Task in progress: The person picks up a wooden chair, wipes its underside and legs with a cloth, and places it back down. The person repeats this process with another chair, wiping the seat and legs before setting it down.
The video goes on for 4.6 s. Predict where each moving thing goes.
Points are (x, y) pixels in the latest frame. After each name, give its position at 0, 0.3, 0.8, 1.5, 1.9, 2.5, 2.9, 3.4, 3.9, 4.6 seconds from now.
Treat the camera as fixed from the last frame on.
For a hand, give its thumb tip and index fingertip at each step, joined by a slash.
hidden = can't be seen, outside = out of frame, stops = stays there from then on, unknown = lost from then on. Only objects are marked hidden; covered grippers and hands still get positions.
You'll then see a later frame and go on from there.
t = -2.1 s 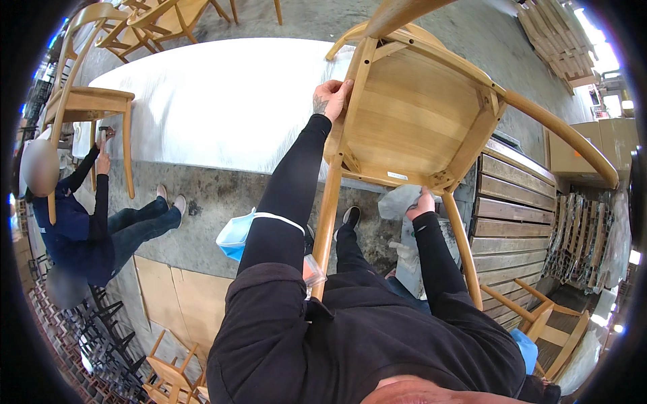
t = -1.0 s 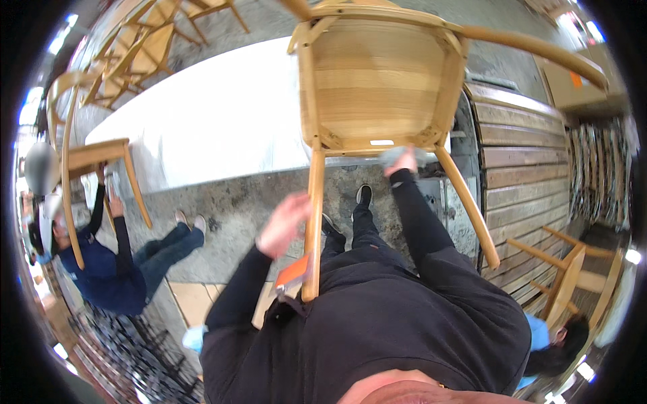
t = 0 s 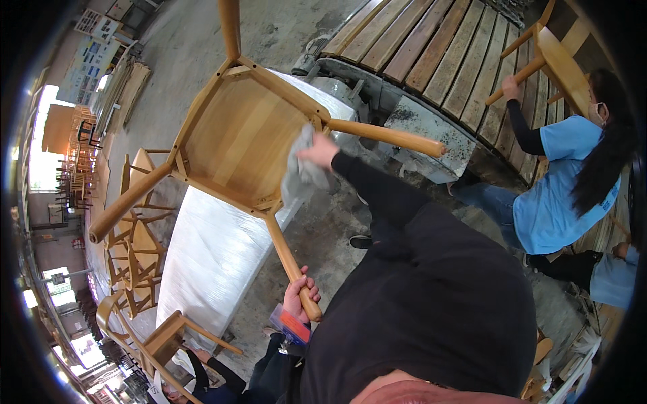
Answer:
wooden chair with curved backrest: (246, 139) (247, 138) (245, 138) (252, 133) (243, 151) (226, 200) (229, 185) stops
grey wiping cloth: (302, 167) (317, 121) (322, 128) (324, 120) (271, 146) (263, 238) (298, 297) (274, 257) (301, 253) (296, 252)
left hand: (301, 277)/(305, 267) (305, 280)/(309, 270) (303, 283)/(309, 274) (283, 271)/(297, 268) (292, 278)/(307, 263) (331, 342)/(342, 348) (353, 334)/(354, 336) (322, 340)/(326, 341) (304, 362)/(309, 364) (306, 360)/(311, 359)
right hand: (295, 154)/(299, 144) (340, 157)/(337, 133) (330, 132)/(339, 135) (329, 137)/(333, 131) (287, 146)/(272, 138) (261, 246)/(250, 235) (294, 286)/(285, 273) (282, 261)/(270, 247) (295, 246)/(283, 231) unknown

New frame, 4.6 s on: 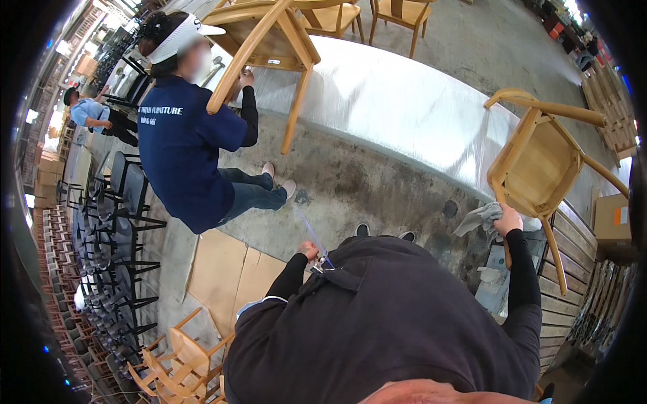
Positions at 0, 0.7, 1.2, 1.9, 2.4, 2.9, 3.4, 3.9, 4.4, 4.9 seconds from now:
wooden chair with curved backrest: (540, 164) (539, 163) (538, 164) (538, 164) (539, 164) (538, 164) (540, 170) (544, 178) (547, 183) (547, 183)
grey wiping cloth: (481, 218) (480, 212) (480, 212) (479, 211) (480, 209) (479, 209) (482, 211) (489, 208) (523, 255) (492, 148)
left hand: (322, 246)/(321, 251) (324, 241)/(323, 242) (323, 244)/(322, 247) (326, 243)/(324, 245) (328, 241)/(326, 246) (325, 242)/(324, 245) (332, 240)/(327, 244) (415, 180)/(407, 188) (536, 233)/(548, 215) (487, 137)/(493, 123)

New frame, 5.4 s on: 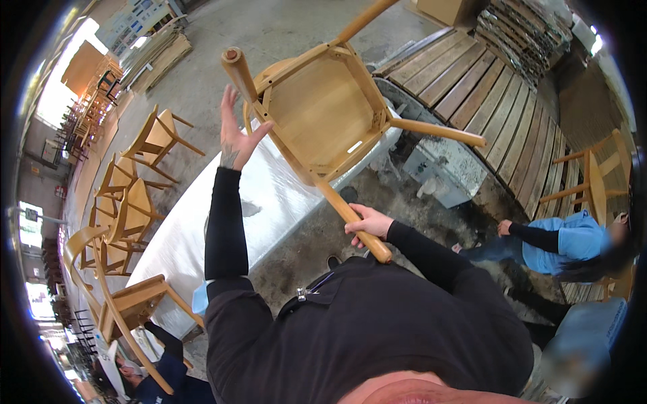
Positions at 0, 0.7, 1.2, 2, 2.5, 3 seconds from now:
wooden chair with curved backrest: (321, 113) (322, 116) (343, 126) (331, 118) (324, 79) outside
left hand: (267, 125)/(226, 94) (241, 99)/(242, 107) (253, 84)/(250, 94) (253, 84)/(255, 102) (216, 14)/(225, 24) unknown
right hand: (346, 229)/(346, 207) (357, 239)/(354, 217) (321, 105)/(327, 88) (394, 41)/(396, 34) (478, 42)/(479, 30) (531, 31)/(541, 33)

